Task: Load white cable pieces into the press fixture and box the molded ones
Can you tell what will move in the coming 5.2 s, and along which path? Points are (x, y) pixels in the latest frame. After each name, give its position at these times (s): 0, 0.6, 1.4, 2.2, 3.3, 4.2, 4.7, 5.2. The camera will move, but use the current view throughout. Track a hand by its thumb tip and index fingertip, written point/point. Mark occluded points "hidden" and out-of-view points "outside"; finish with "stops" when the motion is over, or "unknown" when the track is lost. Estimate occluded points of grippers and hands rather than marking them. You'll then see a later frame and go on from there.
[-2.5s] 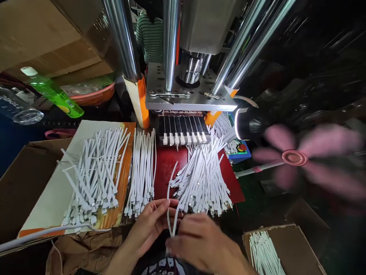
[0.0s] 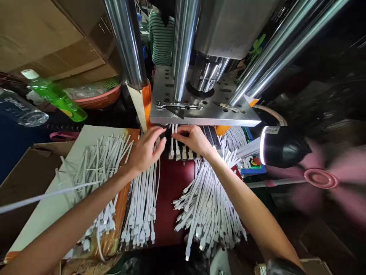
white flat cable: (172, 140) (172, 137) (171, 142) (171, 132) stops
white flat cable: hidden hidden hidden (137, 274) (177, 261) (177, 194) (185, 139) (185, 135)
white flat cable: hidden hidden hidden hidden (183, 258) (182, 195) (188, 139) (191, 138)
left hand: (166, 140)/(169, 134) (174, 162)/(179, 150) (176, 125)/(176, 126) (139, 237)/(151, 228) (169, 272)/(174, 246) (173, 146)/(174, 147) (180, 156)/(186, 147) (188, 162)/(192, 149)
right hand: (170, 134)/(179, 141) (174, 131)/(177, 133) (180, 120)/(172, 122) outside (174, 260)/(168, 263) (177, 224)/(188, 234) (181, 129)/(187, 135) (188, 129)/(191, 132)

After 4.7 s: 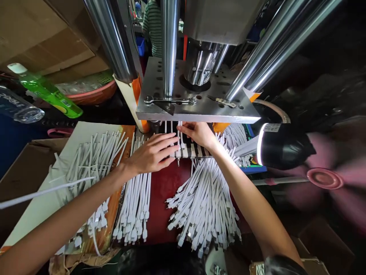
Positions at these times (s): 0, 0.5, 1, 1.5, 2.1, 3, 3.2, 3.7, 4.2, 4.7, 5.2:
white flat cable: hidden hidden hidden hidden (139, 235) (172, 260) (171, 247) (168, 263) (153, 221) (199, 139) (197, 136)
white flat cable: hidden hidden hidden hidden hidden (177, 257) (175, 242) (173, 269) (156, 218) (202, 139) (198, 137)
left hand: (173, 154)/(180, 145) (182, 160)/(186, 147) (183, 136)/(182, 126) (167, 153)/(171, 142) (141, 249)/(150, 245) outside/(174, 272) (168, 249)/(172, 233) (168, 246)/(174, 250) (161, 177)/(162, 180) (183, 131)/(184, 123) (188, 155)/(195, 147)
right hand: (174, 126)/(181, 132) (182, 125)/(186, 129) (188, 126)/(183, 124) (179, 153)/(175, 153) outside (173, 254)/(171, 264) (169, 257)/(168, 270) (166, 254)/(162, 248) (152, 254)/(155, 265) (197, 134)/(201, 139) (194, 128)/(196, 134)

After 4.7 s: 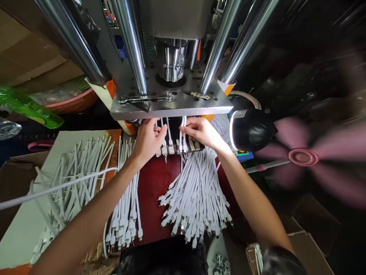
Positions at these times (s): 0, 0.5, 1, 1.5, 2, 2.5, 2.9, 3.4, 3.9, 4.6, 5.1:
white flat cable: (181, 134) (180, 131) (178, 127) (176, 128) (175, 129) stops
white flat cable: hidden hidden hidden hidden hidden (140, 223) (156, 219) (159, 225) (166, 210) (165, 235) (160, 224)
white flat cable: hidden hidden hidden hidden hidden hidden hidden hidden hidden (170, 235) (168, 228)
left hand: (166, 128)/(167, 120) (174, 150)/(180, 142) (183, 156)/(185, 141) (182, 131)/(179, 120) (176, 131)/(177, 120) (126, 266)/(137, 238) (145, 236)/(157, 238) (157, 244)/(164, 253) (168, 235)/(173, 233) (158, 254)/(163, 231) (160, 245)/(167, 248)
right hand: (178, 129)/(184, 134) (176, 124)/(180, 130) (184, 124)/(183, 124) (185, 119)/(179, 117) (184, 126)/(178, 120) (144, 272)/(134, 270) (200, 195)/(197, 187) (195, 147)/(184, 139) (201, 208)/(204, 220) (152, 256)/(157, 261) (157, 249)/(153, 260)

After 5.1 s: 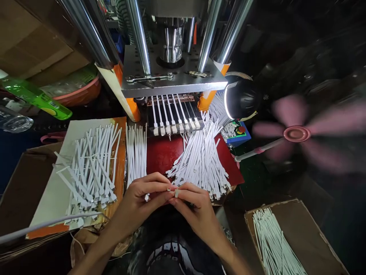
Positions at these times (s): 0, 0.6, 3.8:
white flat cable: (169, 190) (162, 184) (188, 111)
white flat cable: (176, 194) (167, 182) (193, 109)
left hand: (172, 191)/(178, 192) (164, 135)/(166, 139) (151, 206)/(155, 213)
right hand: (170, 197)/(168, 206) (162, 207)/(166, 213) (217, 191)/(217, 188)

